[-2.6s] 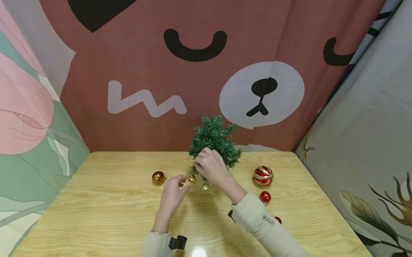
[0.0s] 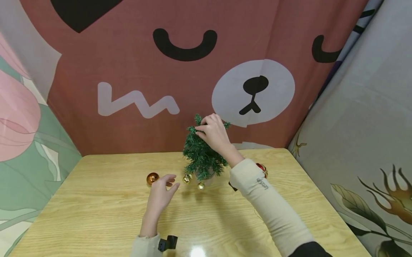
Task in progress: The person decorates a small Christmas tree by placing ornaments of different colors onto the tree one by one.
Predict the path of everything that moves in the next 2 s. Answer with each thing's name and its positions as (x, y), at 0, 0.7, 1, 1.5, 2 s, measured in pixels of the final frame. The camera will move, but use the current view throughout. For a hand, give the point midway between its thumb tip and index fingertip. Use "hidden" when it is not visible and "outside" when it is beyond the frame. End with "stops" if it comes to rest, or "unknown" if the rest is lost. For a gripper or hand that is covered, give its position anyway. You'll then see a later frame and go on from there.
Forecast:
left hand: (180, 181) (172, 178) (168, 178) (162, 178) (159, 180)

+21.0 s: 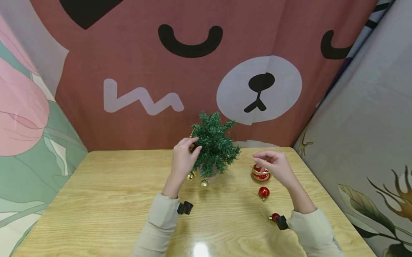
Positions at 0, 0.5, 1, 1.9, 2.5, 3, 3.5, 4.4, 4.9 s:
small red ball ornament: (275, 218) (275, 218) (275, 218) (276, 218) (275, 216) (274, 213) (267, 206) (251, 190) (243, 186)
right hand: (256, 159) (267, 180) (275, 196) (280, 212) (277, 217) (276, 215) (268, 207) (253, 192) (244, 187)

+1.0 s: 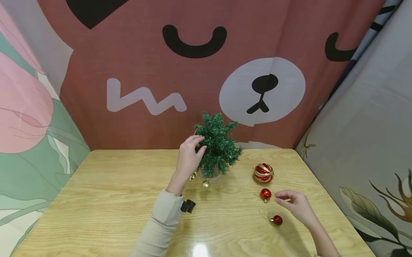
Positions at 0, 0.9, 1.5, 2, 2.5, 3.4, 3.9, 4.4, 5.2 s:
small red ball ornament: (277, 220) (278, 220) (277, 218) (276, 215) (269, 207) (253, 192) (245, 188) (239, 177) (227, 161)
right hand: (277, 198) (281, 214) (278, 219) (278, 217) (270, 209) (254, 193) (246, 189) (240, 179) (228, 162)

